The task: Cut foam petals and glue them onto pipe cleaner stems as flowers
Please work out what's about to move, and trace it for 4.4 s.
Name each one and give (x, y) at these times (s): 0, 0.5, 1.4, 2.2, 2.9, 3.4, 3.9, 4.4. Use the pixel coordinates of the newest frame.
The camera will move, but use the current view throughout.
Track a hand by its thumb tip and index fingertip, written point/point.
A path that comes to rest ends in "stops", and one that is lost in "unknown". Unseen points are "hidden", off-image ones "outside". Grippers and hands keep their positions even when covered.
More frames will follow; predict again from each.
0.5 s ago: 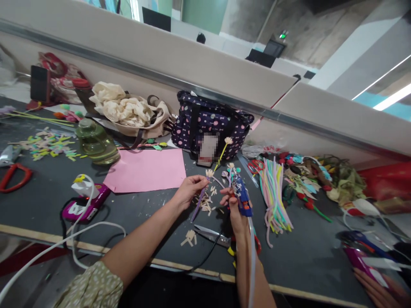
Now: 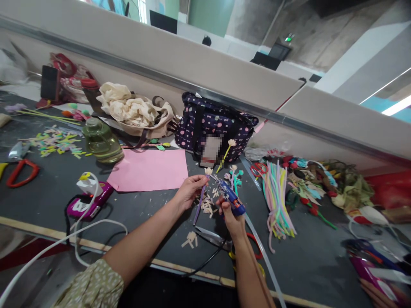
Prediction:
blue hot glue gun: (231, 197) (231, 196) (230, 197) (227, 198) (228, 191) (220, 197) (231, 192) (235, 194)
purple pipe cleaner stem with cream flower: (202, 196) (199, 197) (201, 197) (203, 197) (196, 191) (197, 188) (197, 190) (204, 200)
left hand: (209, 179)/(208, 181) (209, 180)/(207, 181) (210, 181)/(209, 182) (210, 181)/(209, 184) (206, 175)/(203, 178) (205, 175)/(203, 177) (206, 177)/(204, 180) (215, 187)/(214, 188)
right hand: (223, 202)/(220, 201) (221, 202)/(220, 202) (220, 202)/(219, 207) (217, 203)/(217, 204) (219, 197)/(222, 197) (219, 209)/(220, 202) (222, 201)/(225, 196) (223, 195)/(226, 193)

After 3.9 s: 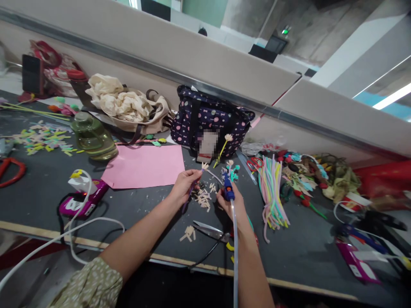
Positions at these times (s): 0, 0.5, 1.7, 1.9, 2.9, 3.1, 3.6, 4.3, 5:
blue hot glue gun: (227, 187) (232, 189) (244, 189) (243, 190) (249, 193) (244, 192) (229, 193) (225, 193) (224, 194)
purple pipe cleaner stem with cream flower: (194, 186) (201, 195) (208, 193) (209, 193) (204, 192) (198, 195) stops
left hand: (203, 172)/(201, 175) (212, 182)/(211, 183) (218, 190)/(213, 193) (218, 191)/(213, 194) (214, 184)/(211, 188) (210, 179)/(209, 183) (208, 178)/(206, 179) stops
right hand: (219, 195)/(222, 191) (220, 190)/(222, 188) (227, 187)/(229, 188) (226, 188)/(229, 188) (234, 188)/(236, 188) (232, 189)/(230, 191) (219, 196)/(216, 199) (214, 198)/(216, 202) (212, 199)/(215, 205)

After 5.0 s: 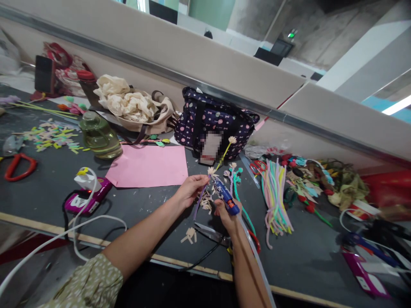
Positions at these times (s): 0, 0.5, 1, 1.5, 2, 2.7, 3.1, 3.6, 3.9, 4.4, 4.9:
blue hot glue gun: (226, 197) (225, 196) (229, 190) (217, 194) (217, 194) (216, 193) (215, 193) (244, 190) (247, 191) (250, 194) (246, 193)
purple pipe cleaner stem with cream flower: (202, 194) (202, 194) (195, 193) (195, 191) (195, 190) (195, 191) (195, 191) (197, 199) (197, 200) (196, 204) (201, 205)
left hand: (211, 179)/(209, 183) (211, 179)/(208, 183) (205, 174)/(204, 174) (204, 173)/(203, 174) (204, 172)/(202, 173) (204, 172)/(203, 174) (205, 173)/(203, 174) (212, 182)/(211, 182) (213, 185)/(212, 185) (217, 189)/(214, 191) (219, 193)/(216, 195)
right hand: (214, 201)/(217, 207) (214, 201)/(216, 208) (220, 195)/(221, 195) (214, 204)/(216, 198) (214, 205)/(215, 200) (214, 202)/(215, 197) (212, 202)/(214, 196) (228, 191)/(227, 187) (231, 191)/(230, 190) (232, 190)/(234, 189) (230, 191)/(233, 191)

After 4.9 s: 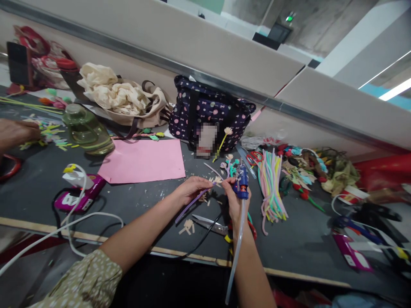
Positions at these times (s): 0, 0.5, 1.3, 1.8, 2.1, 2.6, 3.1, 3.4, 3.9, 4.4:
blue hot glue gun: (242, 184) (239, 185) (237, 184) (240, 183) (238, 183) (237, 185) (238, 183) (238, 182) (217, 204) (211, 221)
purple pipe cleaner stem with cream flower: (198, 198) (197, 198) (195, 197) (195, 196) (195, 197) (195, 197) (196, 196) (187, 182) (169, 214) (156, 218)
left hand: (215, 185)/(212, 187) (215, 185)/(212, 188) (216, 186)/(212, 189) (214, 185)/(211, 188) (214, 184)/(211, 187) (215, 188)/(211, 189) (213, 182)/(210, 186) (197, 163)/(196, 164) (179, 183)/(178, 186) (172, 194)/(175, 194)

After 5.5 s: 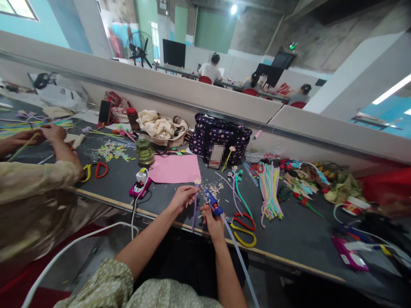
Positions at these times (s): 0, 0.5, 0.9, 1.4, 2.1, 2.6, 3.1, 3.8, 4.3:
blue hot glue gun: (213, 204) (213, 205) (216, 205) (217, 207) (214, 206) (215, 207) (213, 208) (230, 194) (222, 193)
right hand: (206, 206)/(203, 206) (206, 206)/(203, 206) (208, 207)/(206, 208) (210, 208)/(205, 210) (207, 207)/(204, 213) (206, 208)/(206, 215) (205, 208)/(204, 212) (224, 197)/(225, 198) (219, 198)/(224, 196)

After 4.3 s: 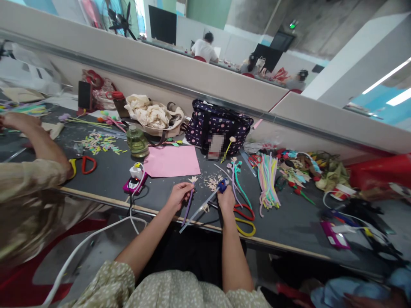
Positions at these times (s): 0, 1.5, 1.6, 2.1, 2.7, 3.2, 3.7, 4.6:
blue hot glue gun: (222, 186) (227, 187) (229, 187) (224, 184) (221, 184) (218, 183) (218, 183) (230, 190)
purple pipe cleaner stem with cream flower: (189, 201) (193, 208) (192, 208) (192, 209) (191, 211) (190, 212) (191, 213) (194, 207)
left hand: (194, 185)/(193, 188) (201, 192)/(199, 193) (201, 192)/(199, 194) (202, 194)/(200, 196) (202, 196)/(201, 197) (203, 196)/(201, 198) (203, 196)/(202, 198) (201, 191)/(201, 192)
right hand: (219, 190)/(224, 188) (214, 187)/(217, 183) (214, 187)/(218, 183) (211, 186)/(214, 181) (210, 187)/(212, 183) (209, 188)/(211, 186) (208, 189)/(211, 187) (219, 191)/(220, 188)

